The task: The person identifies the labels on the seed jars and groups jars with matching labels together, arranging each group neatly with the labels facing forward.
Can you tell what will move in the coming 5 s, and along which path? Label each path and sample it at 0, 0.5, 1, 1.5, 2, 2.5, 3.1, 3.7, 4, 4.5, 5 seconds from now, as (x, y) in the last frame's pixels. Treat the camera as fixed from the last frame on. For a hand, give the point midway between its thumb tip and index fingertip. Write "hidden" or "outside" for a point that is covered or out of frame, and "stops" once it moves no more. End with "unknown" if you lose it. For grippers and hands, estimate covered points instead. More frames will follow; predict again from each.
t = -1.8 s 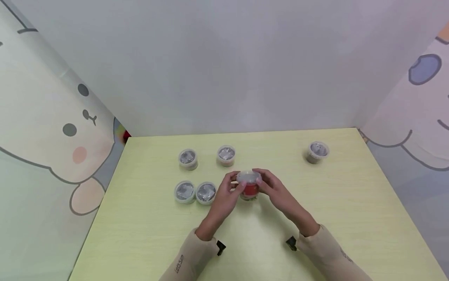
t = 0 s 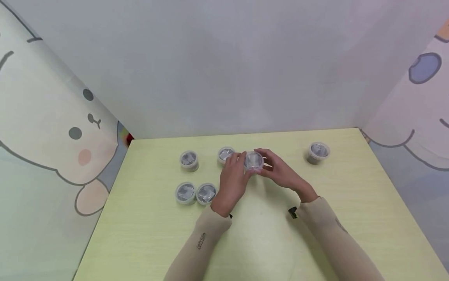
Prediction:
seed jar with red label: (253, 162) (252, 158) (252, 157) (250, 155) (245, 155) stops
left hand: (252, 162) (249, 158) (244, 158) (244, 156) (260, 168) (275, 171) (290, 167) (303, 159) (308, 157) (312, 153) (314, 153)
right hand: (256, 162) (253, 157) (251, 157) (250, 154) (258, 152) (284, 156) (319, 155) (335, 153) (335, 152) (330, 152) (326, 153)

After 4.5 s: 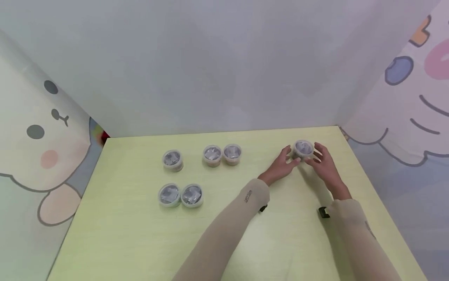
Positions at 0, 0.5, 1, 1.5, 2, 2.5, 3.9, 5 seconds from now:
seed jar with purple label: (302, 150) (302, 151) (295, 155) (280, 163) (267, 170) (255, 175) (242, 183) (240, 184)
left hand: (298, 151) (300, 151) (292, 155) (277, 161) (265, 169) (253, 174) (238, 179) (236, 177)
right hand: (315, 150) (311, 151) (302, 154) (287, 162) (274, 169) (260, 173) (250, 178) (248, 176)

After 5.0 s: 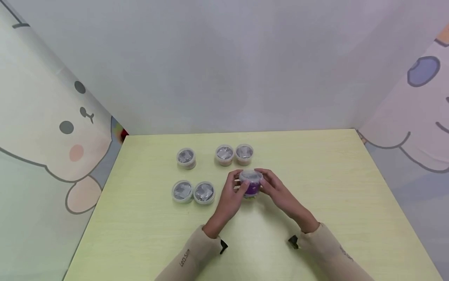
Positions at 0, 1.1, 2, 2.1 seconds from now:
seed jar with purple label: (250, 183) (248, 181) (243, 179) (240, 177)
left hand: (246, 176) (244, 176) (240, 175) (236, 173)
right hand: (259, 176) (256, 175) (248, 175) (244, 173)

